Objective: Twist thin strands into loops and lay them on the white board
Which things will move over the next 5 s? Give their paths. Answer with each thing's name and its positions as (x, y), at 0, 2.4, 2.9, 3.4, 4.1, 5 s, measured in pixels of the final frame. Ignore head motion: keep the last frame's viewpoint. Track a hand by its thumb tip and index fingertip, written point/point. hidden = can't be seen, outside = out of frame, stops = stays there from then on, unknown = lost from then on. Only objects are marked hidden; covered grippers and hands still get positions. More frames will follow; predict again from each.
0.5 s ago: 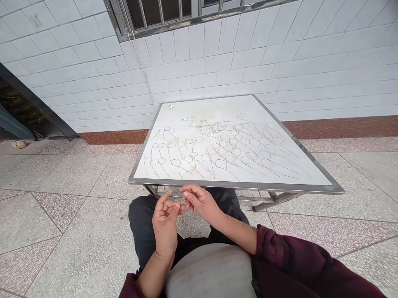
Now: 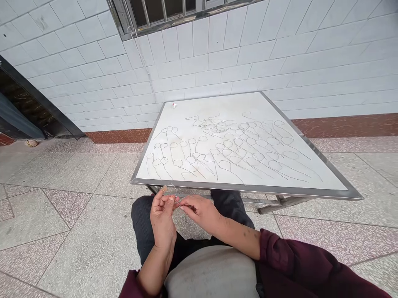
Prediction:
thin dark looped strand: (178, 203) hidden hidden hidden hidden (201, 140)
thin dark looped strand: hidden hidden hidden hidden (188, 136) (173, 177)
right hand: (182, 207)/(178, 208) (183, 136)/(185, 135) (187, 133)/(189, 131) (192, 135)/(188, 135) (186, 137)/(188, 136) (185, 175)/(184, 179)

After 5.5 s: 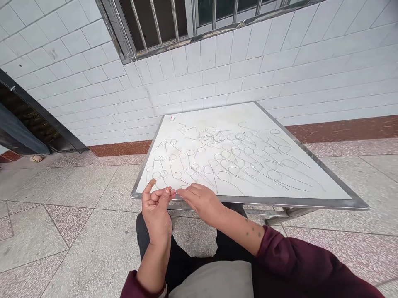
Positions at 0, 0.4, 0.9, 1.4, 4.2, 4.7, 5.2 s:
thin dark looped strand: (175, 193) (176, 195) (175, 200) (174, 214) (179, 141) stops
thin wire strand: hidden hidden hidden hidden hidden (186, 136) (182, 155)
left hand: (168, 189)/(155, 179) (171, 191)/(154, 181) (167, 192)/(152, 182) (153, 194)/(139, 185) unknown
right hand: (183, 196)/(177, 196) (186, 201)/(177, 198) (187, 206)/(180, 205) (201, 211)/(196, 215) (185, 134)/(186, 132) (184, 135)/(187, 134) (182, 155)/(181, 156)

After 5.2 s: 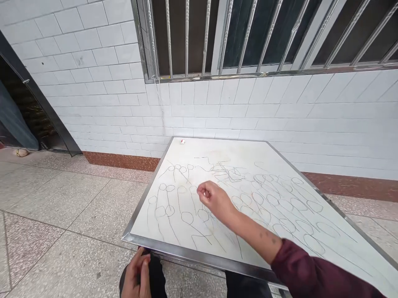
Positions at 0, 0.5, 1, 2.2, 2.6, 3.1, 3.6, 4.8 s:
thin wire strand: (200, 193) (202, 283) outside (225, 279) (222, 280) (215, 274) (214, 272) (212, 271)
left hand: (145, 258)/(142, 249) (176, 269)/(176, 249) outside/(198, 253) (226, 296)/(208, 249) outside/(207, 250) (202, 271)/(199, 251) (205, 274)/(203, 256) (203, 292)/(194, 246)
right hand: (200, 192)/(198, 193) (217, 293)/(207, 297) outside (243, 265)/(228, 261) (234, 270)/(220, 273) (229, 278)/(220, 277) (231, 278)/(220, 276) (224, 288)/(219, 279)

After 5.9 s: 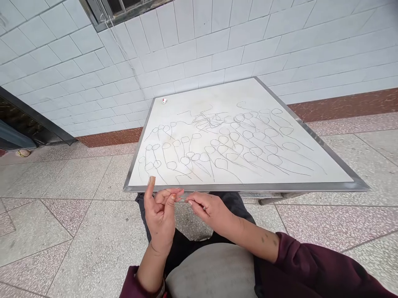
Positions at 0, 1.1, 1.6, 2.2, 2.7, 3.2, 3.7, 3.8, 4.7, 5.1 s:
thin wire strand: (183, 201) (188, 203) (190, 208) (189, 209) (189, 209) (192, 209) (187, 194) (188, 194) (188, 201) (186, 197)
left hand: (173, 195)/(153, 177) (185, 209)/(188, 185) (187, 211)/(191, 185) (184, 210)/(195, 185) (182, 210)/(194, 187) (188, 210)/(201, 189) (185, 200)/(170, 178) (184, 199)/(172, 178) (184, 203)/(180, 186) (182, 202)/(179, 187)
right hand: (190, 202)/(186, 206) (199, 202)/(195, 209) (196, 209)/(196, 212) (198, 209)/(197, 217) (194, 211)/(192, 211) (189, 203)/(188, 209) (194, 193)/(196, 201) (194, 194)/(196, 201) (191, 197)/(196, 198) (191, 199)/(193, 195)

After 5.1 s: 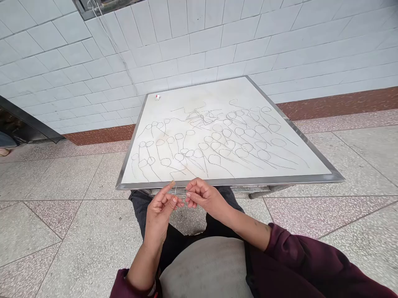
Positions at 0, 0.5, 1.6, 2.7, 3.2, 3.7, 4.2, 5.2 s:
thin wire strand: (180, 193) (180, 195) (181, 198) (171, 201) (178, 201) (179, 204) (183, 211) (175, 199)
left hand: (176, 197)/(173, 183) (180, 199)/(177, 185) (176, 198)/(163, 182) (154, 194)/(135, 183) (175, 201)/(163, 184) (177, 207)/(167, 184) (182, 210)/(173, 186) (170, 199)/(157, 183)
right hand: (185, 194)/(188, 191) (185, 194)/(187, 191) (185, 193)/(184, 192) (187, 207)/(186, 212) (181, 197)/(175, 196) (180, 200)/(177, 203) (178, 200)/(177, 206) (177, 199)/(176, 190)

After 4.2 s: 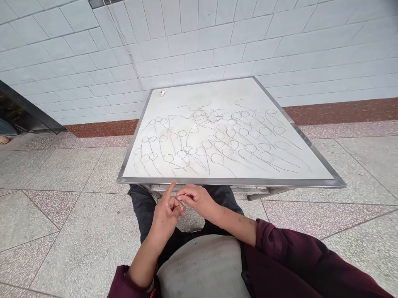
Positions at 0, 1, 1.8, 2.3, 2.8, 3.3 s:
thin wire strand: (183, 207) (176, 195) (176, 198) (175, 200) (167, 198) (165, 201)
left hand: (183, 206)/(174, 182) (172, 194)/(159, 178) (171, 195)/(164, 180) (171, 195)/(162, 181) (142, 196)/(126, 183) (156, 198)/(147, 185)
right hand: (179, 196)/(178, 202) (178, 195)/(177, 186) (179, 199)/(179, 201) (180, 201)/(180, 204) (190, 198)/(190, 203) (174, 204)/(171, 206)

